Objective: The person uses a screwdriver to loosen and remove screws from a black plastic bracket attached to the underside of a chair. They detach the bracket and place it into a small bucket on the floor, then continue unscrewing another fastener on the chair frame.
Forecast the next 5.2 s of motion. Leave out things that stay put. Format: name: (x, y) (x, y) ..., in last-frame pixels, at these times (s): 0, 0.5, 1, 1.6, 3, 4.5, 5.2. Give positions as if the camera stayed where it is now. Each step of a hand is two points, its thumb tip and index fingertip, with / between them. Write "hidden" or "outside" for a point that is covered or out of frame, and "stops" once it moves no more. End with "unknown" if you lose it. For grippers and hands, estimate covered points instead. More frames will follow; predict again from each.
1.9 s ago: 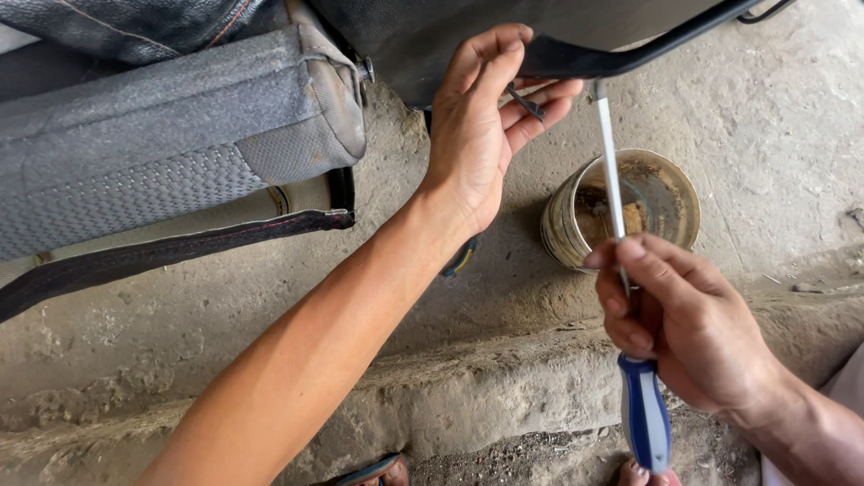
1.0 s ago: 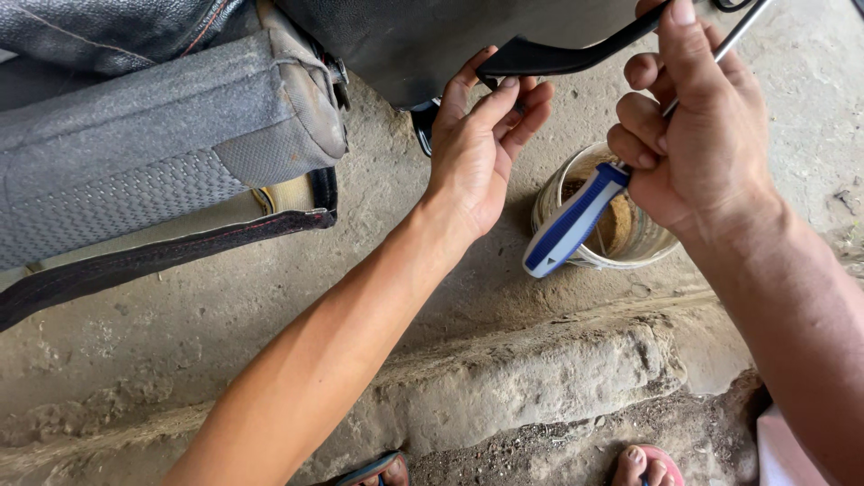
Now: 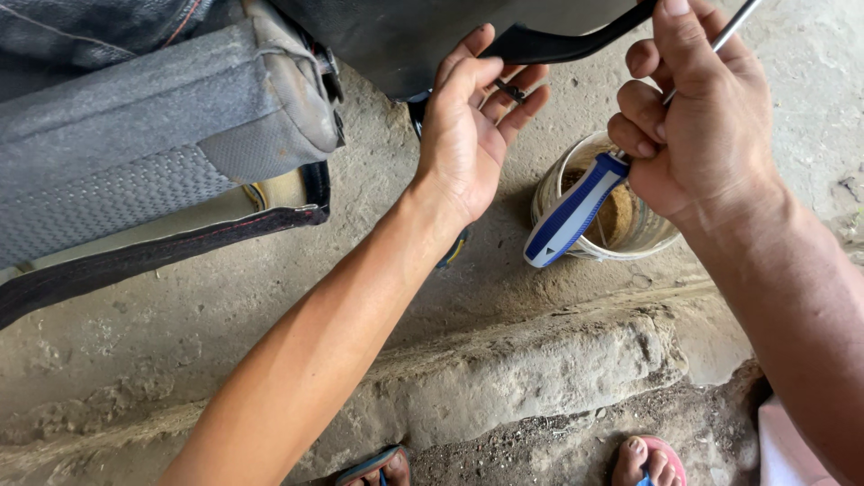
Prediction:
blue and grey screwdriver: (657, 111) (691, 126) (712, 247) (694, 245) (828, 175) (734, 185) (729, 197)
black plastic handle bracket: (635, 19) outside outside outside outside outside outside
left hand: (493, 70)/(492, 34) (478, 29)/(483, 28) (446, 19)/(462, 18) (422, 28)/(432, 26) (429, 18)/(440, 11) (457, 24)/(465, 9) (483, 35)/(482, 23)
right hand: (677, 6)/(655, 5) (692, 78)/(651, 100) (705, 226)/(665, 267) (713, 339)/(668, 281) outside/(812, 158) (787, 265)/(734, 240) (770, 264)/(686, 257)

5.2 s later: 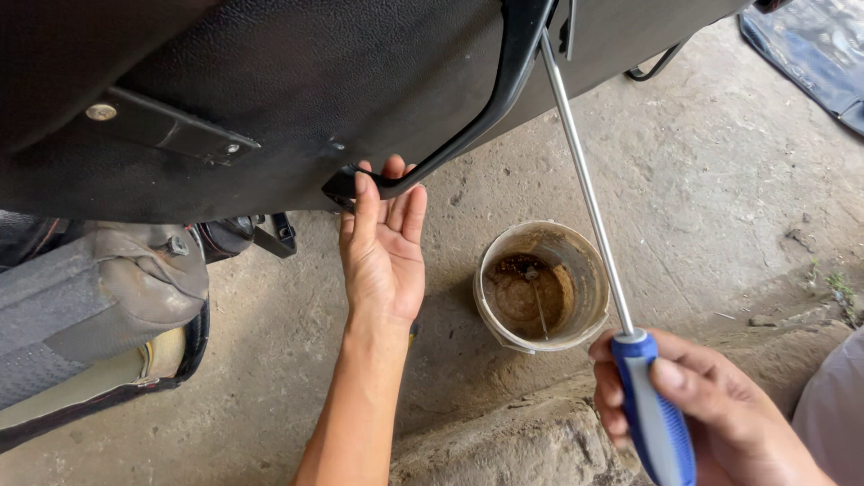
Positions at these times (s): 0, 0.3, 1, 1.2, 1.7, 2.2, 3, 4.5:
blue and grey screwdriver: (617, 294) (629, 283) (625, 303) (604, 296) (590, 295) (620, 296) (616, 298) (623, 295)
black plastic handle bracket: (470, 132) (475, 133) (471, 120) (486, 119) (478, 123) (473, 115) stops
left hand: (363, 184)/(370, 169) (369, 179)/(375, 164) (384, 177)/(404, 166) (398, 179)/(414, 169) (388, 169)/(404, 157) (378, 157)/(394, 144) (378, 155)/(394, 141) (386, 162)/(402, 155)
right hand: (656, 364)/(597, 352) (716, 356)/(617, 354) (679, 358)/(581, 335) (589, 380)/(591, 337) (604, 338)/(567, 327) (621, 302)/(608, 316) (634, 251)/(575, 265) (623, 231)/(603, 253)

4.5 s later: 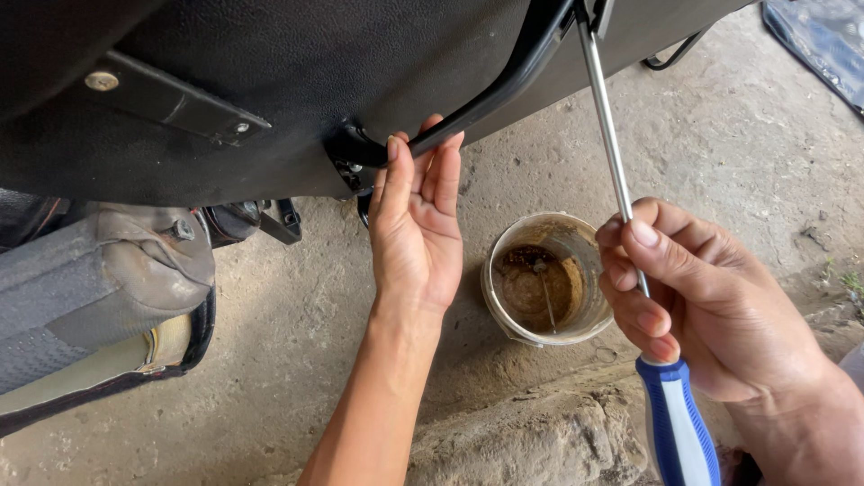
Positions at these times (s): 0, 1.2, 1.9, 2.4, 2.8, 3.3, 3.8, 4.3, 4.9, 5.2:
blue and grey screwdriver: (644, 292) (689, 289) (710, 282) (685, 287) (686, 276) (729, 259) (728, 279) (712, 286) (677, 290) (662, 293)
black plastic handle bracket: (491, 99) (488, 95) (487, 96) (491, 96) (489, 101) (581, 84) stops
left hand: (398, 147)/(415, 140) (397, 143)/(413, 130) (400, 142)/(415, 126) (401, 142)/(415, 127) (427, 138)/(446, 128) (637, 306)/(667, 298) (757, 403)/(738, 364) (769, 382)/(749, 353) (679, 248)/(666, 246) (651, 243)/(678, 235)
right hand: (647, 225)/(625, 247) (677, 198)/(638, 222) (692, 189)/(667, 215) (677, 191)/(647, 227) (682, 176)/(634, 207) (696, 170)/(679, 187) (847, 368)/(784, 313) (787, 471)/(773, 378) outside/(718, 378) (757, 478)/(674, 382)

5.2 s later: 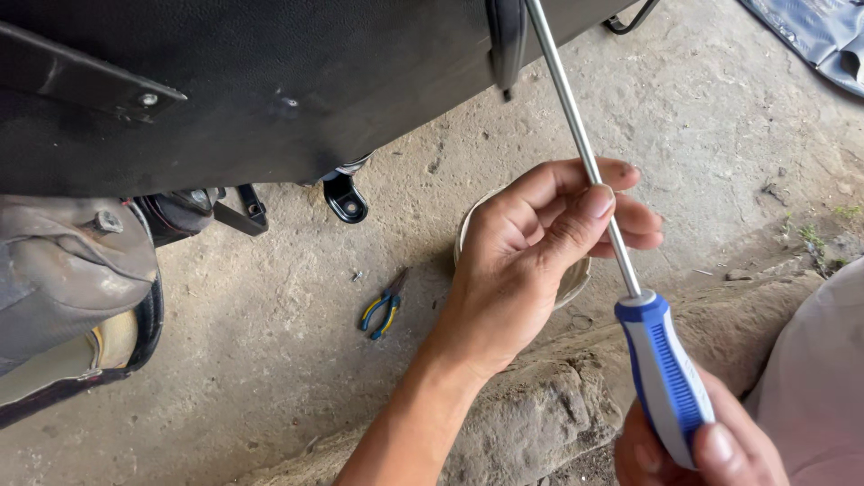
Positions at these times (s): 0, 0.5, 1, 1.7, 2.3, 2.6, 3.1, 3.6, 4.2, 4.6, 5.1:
blue and grey screwdriver: (621, 254) (631, 254) (640, 257) (613, 307) (645, 344) (676, 326) (693, 324) (715, 314) (712, 363) (709, 326) (599, 287)
black plastic handle bracket: (506, 34) (506, 34) outside (487, 180) (482, 247) (492, 281) (512, 299) (536, 264) stops
left hand: (602, 200)/(630, 191) (578, 153)/(579, 143) (543, 3)/outside (523, 173)/(480, 88) (508, 208)/(484, 162) (494, 214)/(492, 209) (510, 219)/(518, 238) (354, 252)/(351, 255) (358, 287)/(355, 279) (451, 258)/(448, 249) (542, 141)/(560, 108)
right hand: (718, 426)/(642, 342) (736, 413)/(659, 331) (759, 392)/(641, 332) (706, 438)/(666, 383) (735, 473)/(680, 415) (751, 450)/(691, 399) (758, 439)/(695, 389) (770, 417)/(705, 385) (704, 469)/(674, 431) (675, 435)/(656, 386) (625, 402)/(623, 350)

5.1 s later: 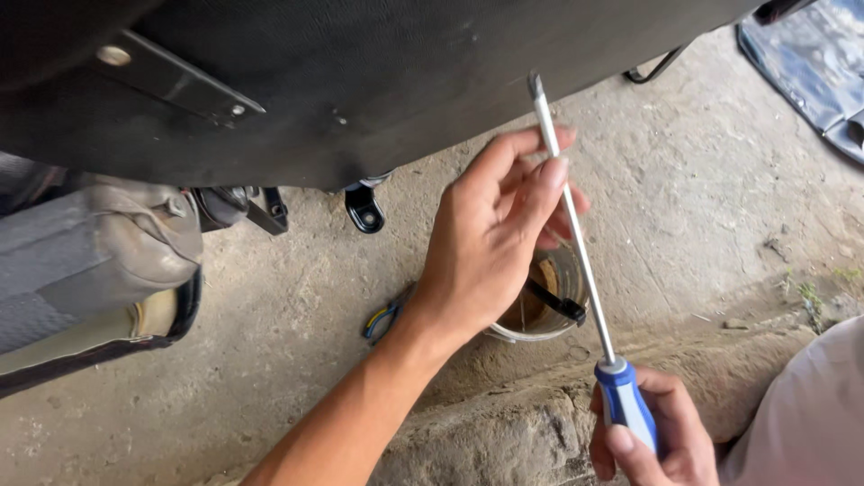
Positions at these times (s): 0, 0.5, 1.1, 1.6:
blue and grey screwdriver: (598, 313) (649, 262) (663, 258) (660, 252)
left hand: (557, 175)/(576, 147) outside (633, 6)/outside outside
right hand: (615, 428)/(617, 379) (703, 423)/(665, 322) (728, 416)/(663, 330) (737, 402)/(657, 317)

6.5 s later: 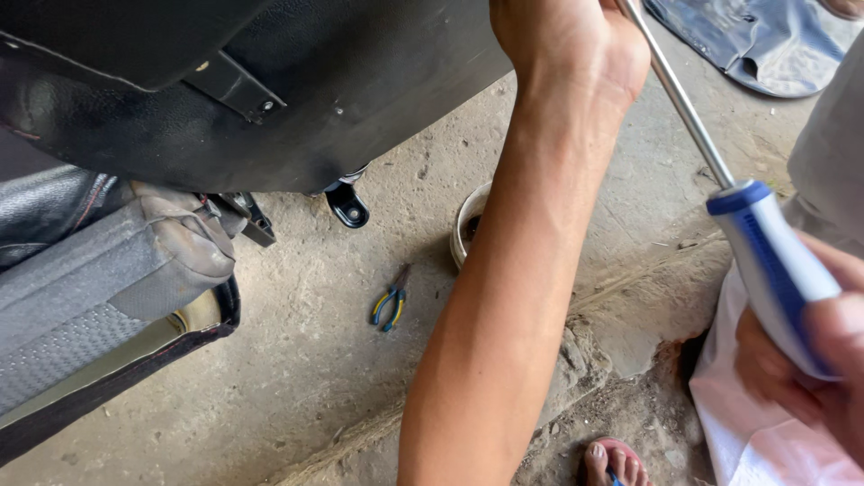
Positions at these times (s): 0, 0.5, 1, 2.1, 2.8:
blue and grey screwdriver: (715, 162) (723, 160) (714, 162) (709, 159) (733, 149)
right hand: (794, 333)/(724, 251) (760, 312)/(734, 241) (750, 304)/(722, 243) (777, 292)/(714, 239) (843, 284)/(720, 237)

